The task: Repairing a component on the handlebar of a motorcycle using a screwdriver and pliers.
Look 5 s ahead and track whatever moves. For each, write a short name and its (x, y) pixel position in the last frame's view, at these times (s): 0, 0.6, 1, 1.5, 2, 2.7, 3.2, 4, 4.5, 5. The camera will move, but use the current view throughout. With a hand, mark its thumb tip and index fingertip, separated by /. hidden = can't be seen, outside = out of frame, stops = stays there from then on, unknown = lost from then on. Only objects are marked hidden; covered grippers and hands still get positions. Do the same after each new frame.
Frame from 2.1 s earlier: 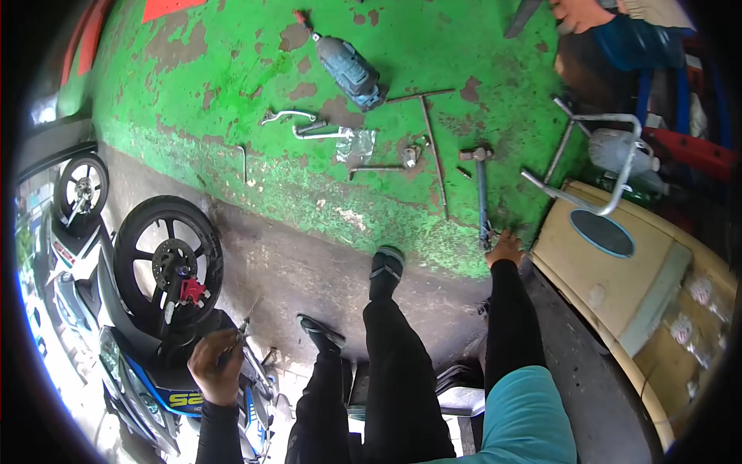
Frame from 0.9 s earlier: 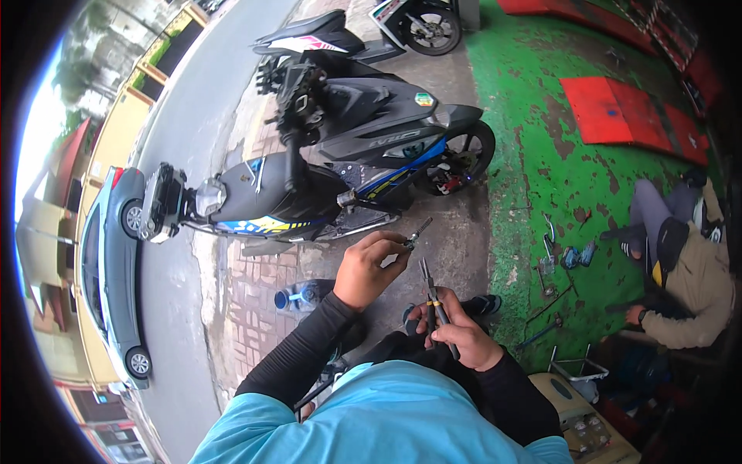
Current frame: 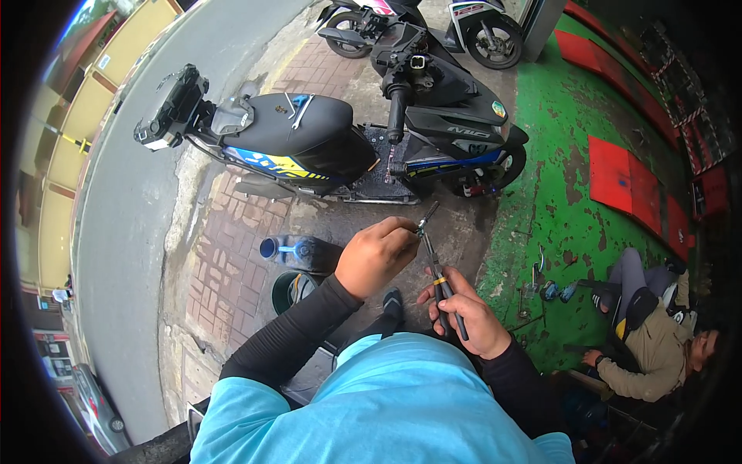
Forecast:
black-handled long-nose pliers: (441, 282) (438, 285) (434, 282) (429, 273) (452, 243) (453, 173) (443, 127) (439, 116) (443, 117) (447, 109)
small metal piston with spring: (422, 224) (419, 228) (418, 221) (419, 210) (408, 200) (425, 158) (422, 115) (419, 105) (419, 104) (424, 100)
left hand: (412, 248)/(412, 241) (408, 258)/(411, 250) (399, 256)/(406, 245) (401, 243)/(407, 233) (397, 223)/(392, 215) (422, 184)/(418, 173) (431, 132)/(426, 125) (430, 122)/(425, 114) (431, 127)/(421, 110) (441, 122)/(422, 104)
right hand: (445, 304)/(430, 274) (435, 304)/(428, 278) (435, 297)/(420, 278) (426, 294)/(416, 268) (435, 246)/(422, 246) (432, 168)/(424, 167) (429, 117)/(422, 123) (422, 110)/(418, 116) (423, 105)/(420, 111) (431, 99)/(425, 107)

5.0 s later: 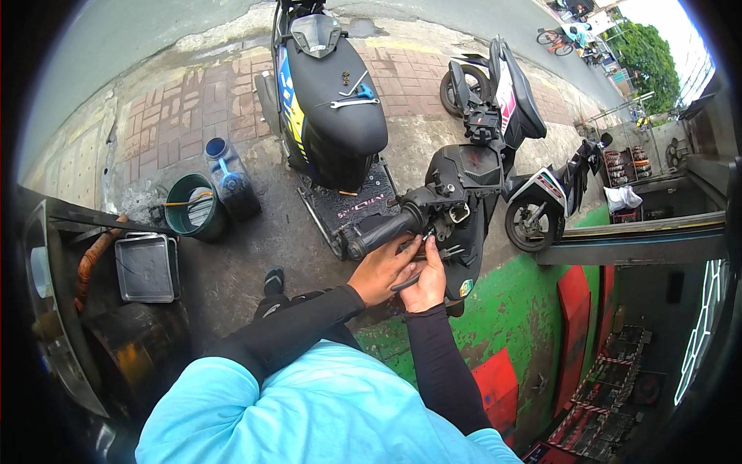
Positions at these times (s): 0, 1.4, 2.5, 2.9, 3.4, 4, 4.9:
black-handled long-nose pliers: (431, 261) (455, 264) (450, 251) (438, 255) (441, 252) hidden hidden
left hand: (413, 267)/(420, 238) (423, 271)/(433, 240) (388, 255)/(398, 241) (381, 208)/(387, 212) (409, 202)/(423, 163) (424, 223)/(453, 182) (423, 214)/(455, 181)
right hand: (432, 239)/(420, 238) (443, 244)/(459, 235) (424, 244)/(460, 227) (418, 247)/(455, 229) (415, 244)/(456, 226) (418, 241)/(452, 223) (422, 237)/(448, 227)

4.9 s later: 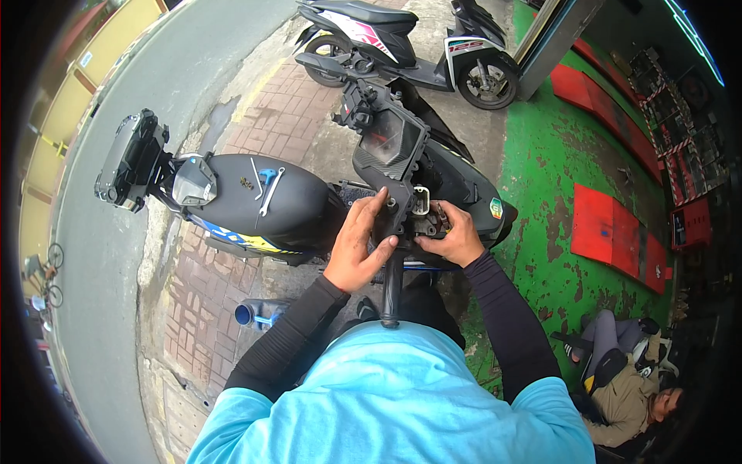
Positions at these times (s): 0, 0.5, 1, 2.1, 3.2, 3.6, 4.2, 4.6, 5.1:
black-handled long-nose pliers: hidden hidden hidden (452, 269) (399, 271) (404, 269) (411, 261) (414, 272) (421, 282)
left hand: (393, 242)/(385, 190) (390, 241)/(384, 189) (413, 234)/(436, 176) (402, 227)/(429, 190) (402, 223)/(418, 205) (405, 227)/(421, 207) stops
right hand: (418, 240)/(427, 207) (416, 235)/(426, 204) (418, 233)/(428, 199) (439, 267)/(447, 254) (387, 289)/(413, 265) (394, 288)/(416, 262) (403, 282)/(409, 266) (399, 289)/(395, 283) (413, 299)/(401, 286)

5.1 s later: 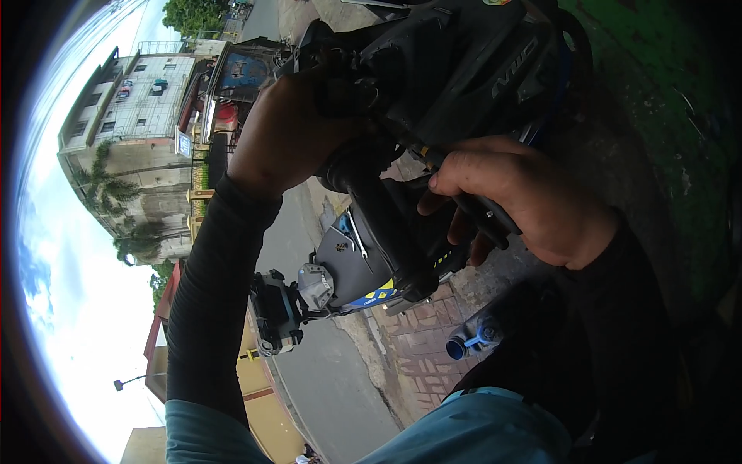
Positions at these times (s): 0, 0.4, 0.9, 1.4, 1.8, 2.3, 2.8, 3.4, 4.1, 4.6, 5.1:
black-handled long-nose pliers: (431, 158) (421, 154) (413, 153) (402, 155) (404, 150) (431, 171) (423, 174) (419, 163) (419, 168) (459, 180) (472, 180)
left hand: (365, 119)/(359, 97) (367, 121)/(358, 106) (369, 117)/(357, 95) (374, 115)/(357, 99) (369, 121)/(352, 103) (362, 122)/(359, 101) (353, 119)/(357, 91) (355, 113)/(357, 82) (363, 113)/(359, 90) (380, 93)/(349, 84) (393, 116)/(356, 72)
right hand: (439, 198)/(420, 198) (433, 165)/(417, 198) (415, 183)/(412, 200) (400, 176)/(409, 192) (411, 149)/(414, 178) (408, 155)/(409, 184) (387, 160)/(400, 188) (394, 149)/(406, 173) (400, 160)/(416, 181) (432, 175)/(415, 157) (434, 174)/(431, 158)

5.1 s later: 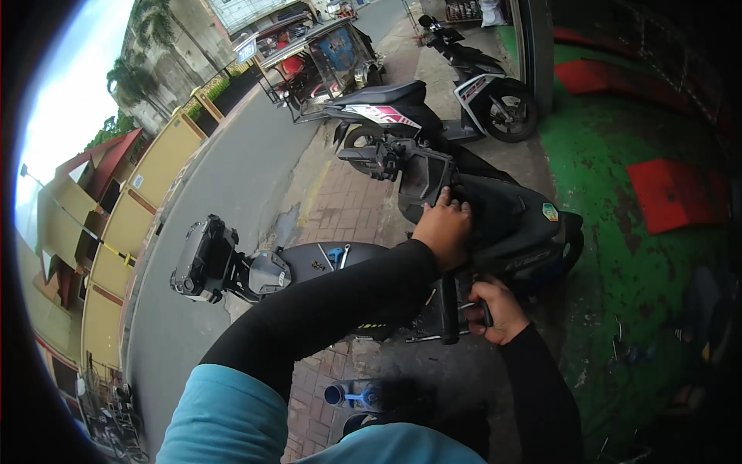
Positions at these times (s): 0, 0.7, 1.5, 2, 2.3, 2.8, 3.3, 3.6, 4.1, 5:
black-handled long-nose pliers: (483, 306) (479, 300) (482, 300) (497, 307) (491, 330) (483, 306) (492, 296) (420, 340) hidden hidden
left hand: (464, 246)/(464, 205) (453, 246)/(459, 204) (455, 244)/(460, 204) (462, 237)/(462, 203) (459, 231)/(468, 203) (458, 222)/(467, 197) (486, 239)/(485, 226) (468, 233)/(456, 220) (466, 229)/(461, 218) (435, 223)/(460, 181)
right hand: (471, 293)/(473, 285) (469, 291)/(468, 284) (471, 287)/(472, 281) (497, 321)/(482, 311) (490, 344)/(475, 328) (484, 338)/(472, 295) (498, 337)/(485, 301) (417, 360)/(421, 337) (362, 290)/(375, 269) (450, 359)/(460, 346)

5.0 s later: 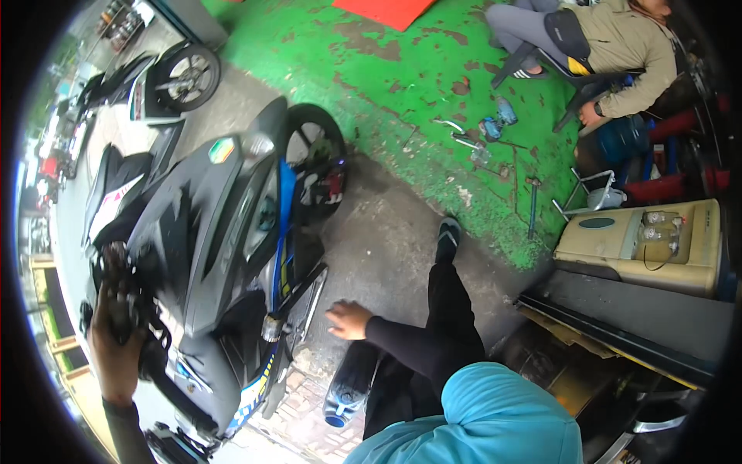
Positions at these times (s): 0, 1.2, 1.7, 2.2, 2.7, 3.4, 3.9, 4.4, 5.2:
red-handled screwdriver: hidden (467, 85) (476, 97) (449, 98) (360, 273) (229, 329) (188, 342) (185, 340) hidden
right hand: (328, 335)/(322, 317) (470, 118)/(477, 112) (475, 110)/(479, 107) (449, 121)/(445, 110) (373, 274)/(347, 257) (242, 344)/(228, 324) (204, 354)/(173, 329) (203, 343)/(170, 325) (183, 353)/(163, 329)

